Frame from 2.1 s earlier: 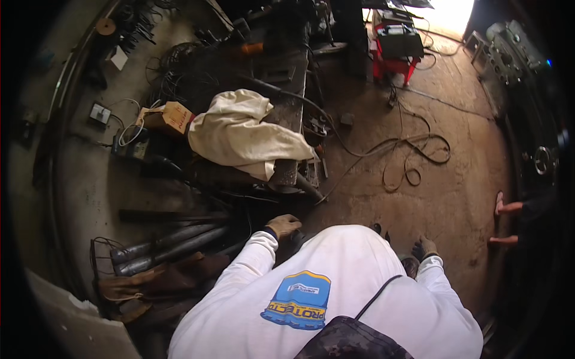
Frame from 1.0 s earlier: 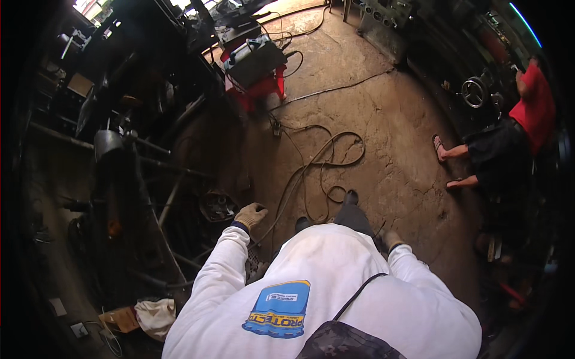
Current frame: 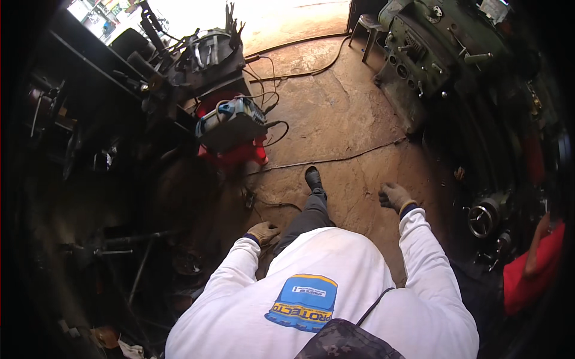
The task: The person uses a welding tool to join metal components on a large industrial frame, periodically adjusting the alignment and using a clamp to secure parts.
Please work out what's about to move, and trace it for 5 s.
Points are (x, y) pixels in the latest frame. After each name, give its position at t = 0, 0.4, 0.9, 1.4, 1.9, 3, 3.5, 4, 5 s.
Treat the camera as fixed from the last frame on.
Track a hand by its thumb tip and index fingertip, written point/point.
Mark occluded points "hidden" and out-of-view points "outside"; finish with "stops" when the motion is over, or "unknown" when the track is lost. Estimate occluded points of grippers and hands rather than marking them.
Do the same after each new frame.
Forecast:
left hand: (280, 231)/(275, 229) (288, 131)/(283, 134) (262, 91)/(261, 97) (207, 68)/(201, 70) (195, 67)/(181, 67) (193, 71)/(189, 79) (195, 70)/(188, 76) (291, 79)/(290, 88) (317, 70)/(321, 78)
right hand: (381, 184)/(379, 185) (401, 183)/(402, 190) (370, 85)/(371, 88) (314, 47)/(315, 48) (307, 52)/(308, 53) (272, 50)/(275, 50) (278, 49)/(280, 50) (231, 53)/(231, 50) (235, 69)/(236, 67)

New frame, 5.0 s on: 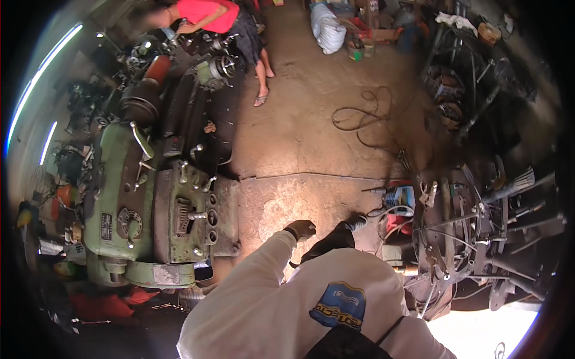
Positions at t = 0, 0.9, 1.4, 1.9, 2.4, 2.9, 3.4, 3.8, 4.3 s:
left hand: (315, 232)/(313, 228) (303, 239)/(301, 235) (316, 235)/(316, 229) (308, 242)/(307, 240) (315, 237)/(314, 234) (303, 234)/(293, 231) (362, 196)/(361, 190) (426, 172)/(430, 170) (447, 179)/(457, 179)
right hand: (401, 288)/(399, 291) (395, 287)/(393, 292) (388, 302)/(387, 306) (413, 290)/(408, 276) (426, 275)/(421, 275) (421, 273)/(416, 268) (411, 280)/(405, 276) (416, 280)/(412, 276) (411, 288)/(409, 283)

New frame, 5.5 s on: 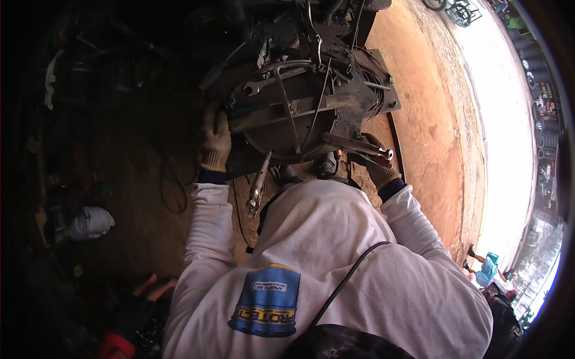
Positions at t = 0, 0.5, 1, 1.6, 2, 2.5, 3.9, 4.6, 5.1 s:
thin curved metal rod: (319, 104) (319, 104) (319, 104) (319, 104) (319, 104) (319, 104) (276, 142) (284, 115) (289, 116)
left hand: (222, 112)/(217, 103) (221, 113)/(218, 104) (219, 113)/(217, 103) (219, 111)/(219, 100) (218, 111)/(217, 102) (245, 103)/(250, 86) (284, 123)/(301, 126) (291, 128)/(300, 131) (289, 133)/(306, 134)
right hand: (364, 139)/(356, 136) (365, 137)/(355, 136) (360, 144)/(354, 137) (352, 150)/(352, 137) (351, 151)/(351, 138) (346, 157)/(342, 157) (354, 193)/(349, 194) (296, 158)/(301, 146) (299, 156)/(300, 147)

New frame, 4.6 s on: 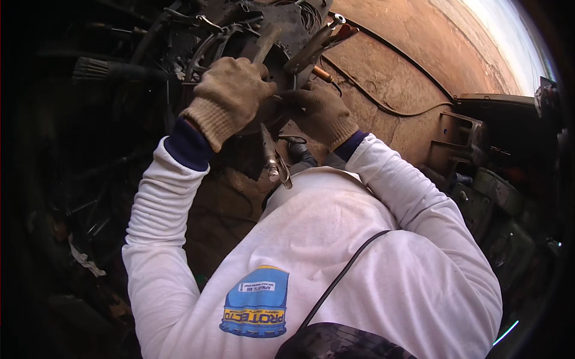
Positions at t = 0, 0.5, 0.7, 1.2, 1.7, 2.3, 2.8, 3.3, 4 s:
thin curved metal rod: (243, 91) (247, 87) (246, 88) (249, 85) (243, 79) (255, 57) (312, 12) (335, 8) (339, 20)
left hand: (257, 93)/(267, 87) (257, 97)/(269, 83) (261, 101)/(270, 83) (261, 97)/(271, 89) (208, 121)/(195, 105) (270, 220)/(269, 218) (229, 186)/(231, 186) (203, 97)/(199, 95) (207, 84)/(203, 84)
right hand: (290, 110)/(282, 98) (291, 107)/(286, 100) (290, 108)/(286, 102) (293, 107)/(291, 102) (290, 103)/(289, 97) (296, 95)/(292, 93) (367, 102)/(365, 87) (379, 123)/(381, 104) (361, 133)/(375, 109)

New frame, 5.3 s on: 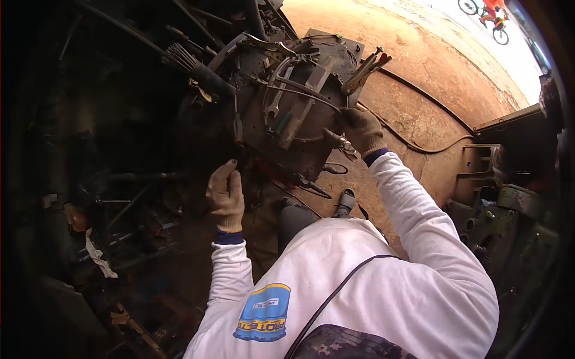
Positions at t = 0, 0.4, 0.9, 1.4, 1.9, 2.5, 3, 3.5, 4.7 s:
thin curved metal rod: (304, 94) (310, 93) (306, 95) (304, 103) (304, 99) (303, 102) (309, 103) (311, 101) (315, 103)
left hand: (236, 173)/(233, 164) (313, 106)/(321, 97) (319, 105)/(328, 96) (320, 113)/(327, 102) (323, 111)/(330, 102) (325, 109)/(330, 101) (324, 107)/(328, 100) (322, 107)/(330, 101) (318, 106)/(327, 100)
right hand: (337, 119)/(337, 115) (341, 121)/(341, 117) (346, 125)/(340, 120) (342, 130)/(340, 123) (343, 126)/(340, 122) (339, 126)/(337, 119) (347, 131)/(345, 111) (351, 131)/(349, 118) (352, 128)/(350, 119)

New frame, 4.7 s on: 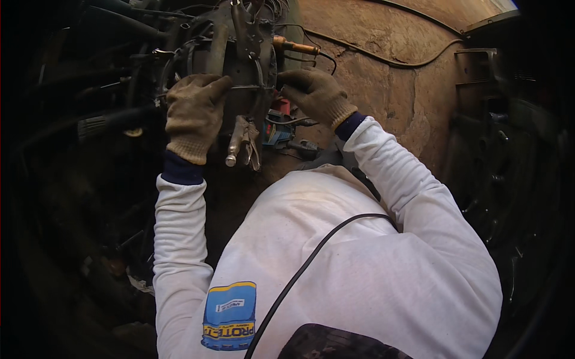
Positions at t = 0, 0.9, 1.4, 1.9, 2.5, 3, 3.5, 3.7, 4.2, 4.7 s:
thin curved metal rod: (222, 88) (219, 86) (222, 88) (216, 90) (212, 91) (212, 85) (213, 87) stops
right hand: (285, 89)/(280, 77) (259, 88)/(257, 71) (317, 139)/(318, 134) (325, 118)/(325, 113) (266, 96)/(260, 83) (265, 93)/(263, 84) (334, 108)/(339, 94) (320, 111)/(320, 100) (269, 91)/(264, 85) (277, 86)/(273, 78)

